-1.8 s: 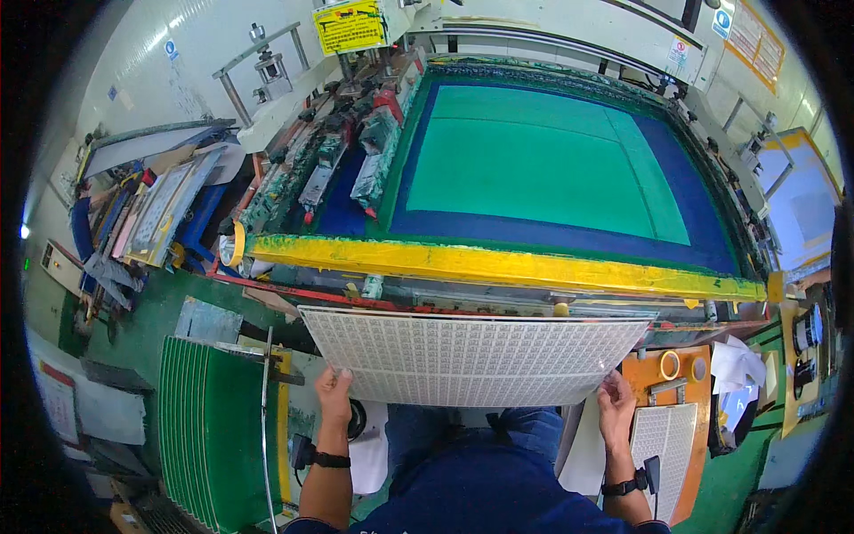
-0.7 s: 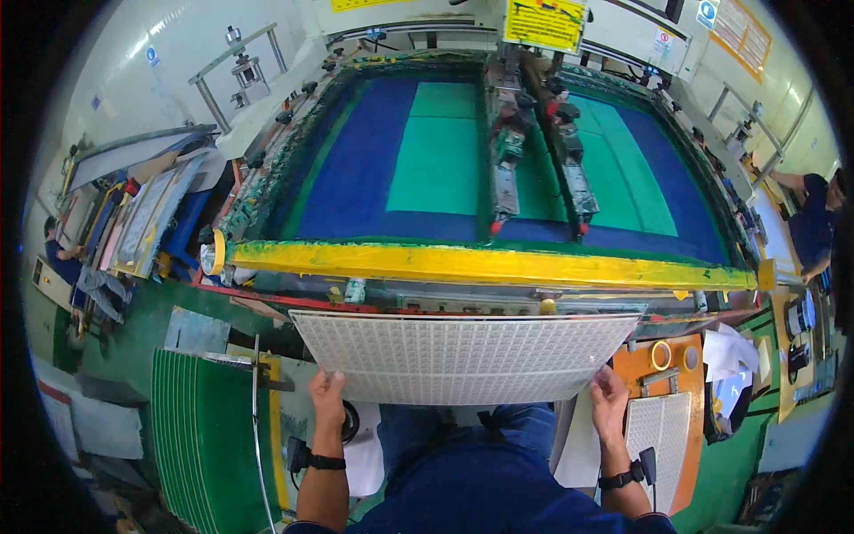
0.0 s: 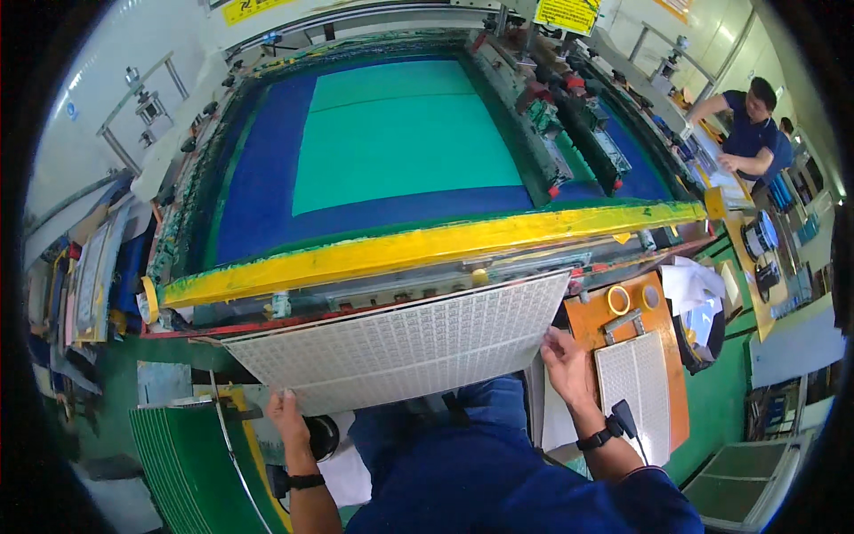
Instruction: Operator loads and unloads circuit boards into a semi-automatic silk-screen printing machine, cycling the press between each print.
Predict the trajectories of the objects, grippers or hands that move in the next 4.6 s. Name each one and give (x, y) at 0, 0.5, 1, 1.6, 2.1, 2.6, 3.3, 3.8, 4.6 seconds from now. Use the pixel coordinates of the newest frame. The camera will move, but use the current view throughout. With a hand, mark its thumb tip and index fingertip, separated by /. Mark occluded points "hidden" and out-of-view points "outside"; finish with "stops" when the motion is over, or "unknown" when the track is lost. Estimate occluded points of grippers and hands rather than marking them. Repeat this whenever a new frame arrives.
green-coated circuit board: hidden hidden hidden (415, 165) (415, 165) (417, 153) (189, 306) (181, 325) (182, 330)
patterned circuit board, white or green-coated: (414, 350) (411, 353) (411, 355) (451, 314) (682, 209) (692, 211) (475, 152) (452, 195) (430, 124)
left hand: (291, 390)/(293, 392) (290, 394)/(290, 388) (290, 395)/(290, 386) (304, 345)/(306, 333) (271, 193)/(274, 193) (295, 152)/(293, 157) (138, 435)/(141, 430) (139, 443)/(142, 438) (140, 446)/(143, 441)
right hand: (545, 350)/(549, 330) (549, 351)/(550, 338) (545, 351)/(547, 340) (611, 331)/(608, 327) (740, 277)/(749, 274) (751, 286)/(749, 284) (610, 161)/(610, 156) (569, 144)/(570, 142) (559, 146)/(560, 144)

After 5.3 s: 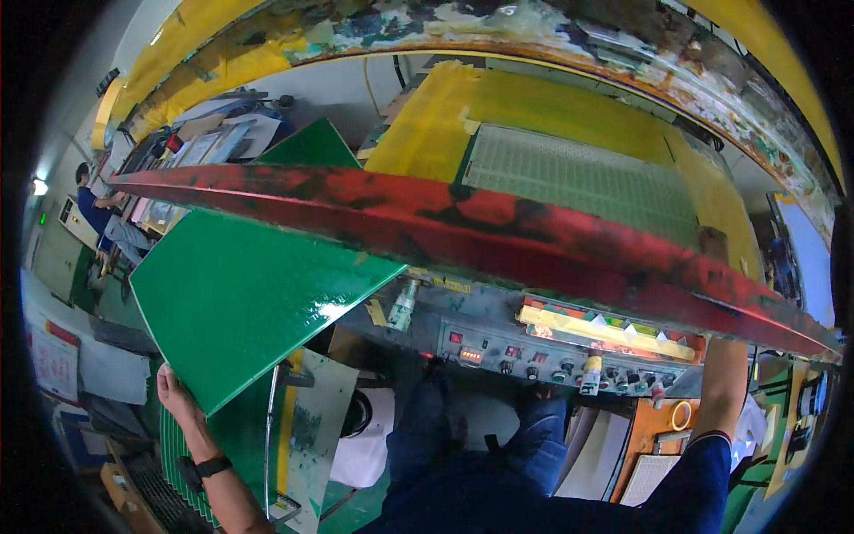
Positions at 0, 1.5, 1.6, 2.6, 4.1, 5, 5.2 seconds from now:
green-coated circuit board: (260, 274) (163, 493) (163, 490) (181, 453) (241, 457) stops
left hand: (167, 367)/(173, 365) outside outside outside (351, 201)/(364, 205) (330, 193)/(340, 194) (330, 196)/(340, 197)
right hand: (700, 231)/(699, 227) (230, 355)/(200, 319) (235, 359)/(203, 325) (243, 340)/(211, 325) (661, 312)/(661, 320) (583, 455)/(604, 446) (665, 327)/(668, 342)

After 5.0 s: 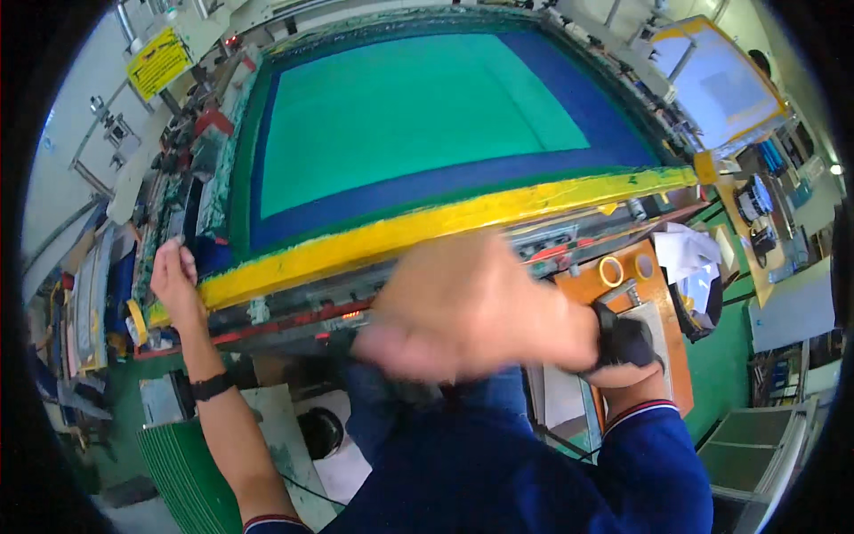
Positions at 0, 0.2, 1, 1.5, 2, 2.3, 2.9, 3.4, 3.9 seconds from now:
left hand: (172, 243)/(180, 239) (173, 245)/(181, 241) (179, 244)/(187, 240) (175, 248)/(182, 243) (174, 247)/(184, 243) (175, 247)/(185, 243) (194, 253)/(202, 248) (321, 337)/(323, 326) (236, 192)/(236, 176)
right hand: (409, 344)/(426, 327) (478, 194)/(495, 207) (486, 192)/(500, 204) (467, 239)/(464, 228) (464, 254)/(447, 238) (465, 257)/(448, 239) (475, 273)/(456, 254) (501, 317)/(487, 308) (539, 292)/(530, 280)

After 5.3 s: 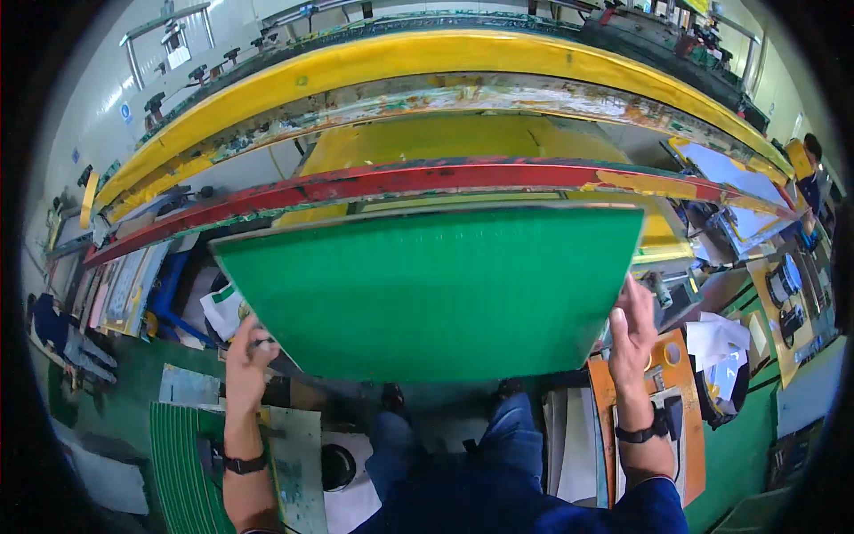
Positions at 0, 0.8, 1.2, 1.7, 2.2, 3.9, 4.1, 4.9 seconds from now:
patterned circuit board, white or green-coated: (447, 294) (457, 210) (462, 211) (457, 211) stops
white patterned circuit board: (625, 422) (625, 422) (625, 422) (625, 422) (625, 422) (625, 422) (625, 422) (656, 448)
left hand: (264, 344)/(256, 317) (342, 217)/(347, 201) (360, 222)/(363, 202) (359, 225)/(360, 202) (360, 224)/(362, 200) (361, 272)/(353, 251) (387, 352)/(386, 334) (441, 439)/(445, 429)
right hand: (624, 304)/(631, 271) (611, 218)/(610, 217) (597, 209)/(596, 206) (593, 209)/(591, 206) (596, 208)/(594, 205) (595, 211)/(596, 201) (576, 261)/(575, 249) (620, 430)/(633, 414)

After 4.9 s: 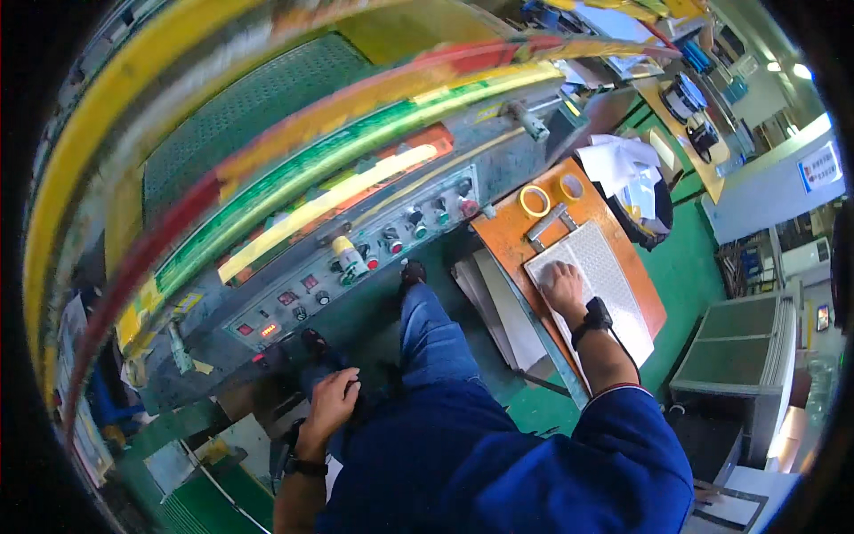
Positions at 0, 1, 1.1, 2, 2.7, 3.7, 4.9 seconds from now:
white patterned circuit board: (594, 294) (604, 296) (603, 296) (566, 315) (444, 298) (317, 337) (314, 339)
right hand: (545, 284)/(551, 264) (537, 292)/(534, 273) (538, 291)/(535, 275) (516, 352)/(519, 335) (561, 322)/(553, 320) (521, 286)/(499, 283) (493, 295)/(488, 271)

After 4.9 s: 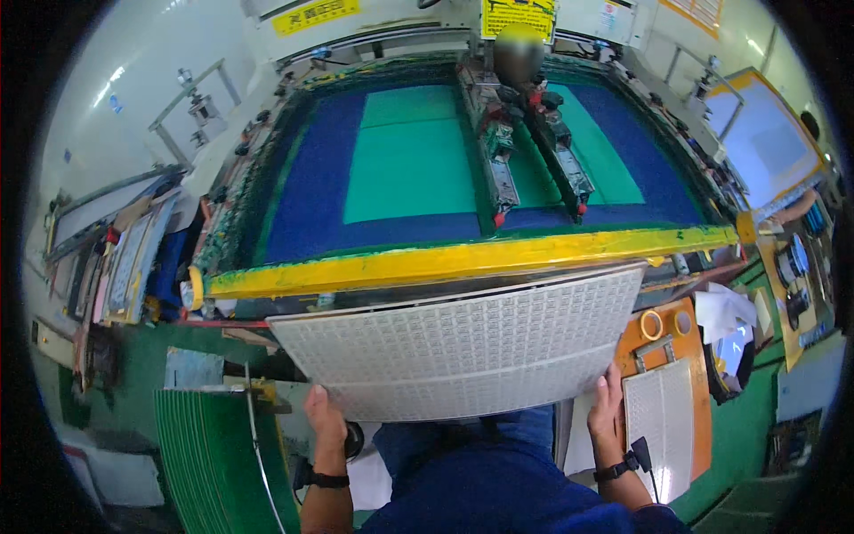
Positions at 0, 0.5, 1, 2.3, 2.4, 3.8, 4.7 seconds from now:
patterned circuit board, white or green-coated: hidden hidden hidden (461, 175) (461, 175) (225, 304) (219, 312)
white patterned circuit board: (467, 350) (463, 358) (460, 358) (679, 242) (714, 236) (486, 161) (476, 179)
left hand: (316, 389)/(323, 377) (312, 385)/(317, 371) (315, 384)/(322, 372) (331, 242)/(337, 238) (327, 213)/(332, 212) (160, 417)/(164, 411) (156, 423)/(160, 418)
right hand: (601, 380)/(603, 361) (596, 384)/(594, 364) (594, 382)/(593, 366) (754, 336)/(757, 325) (770, 321)/(773, 314) (627, 171)/(626, 163) (597, 167)/(598, 165)

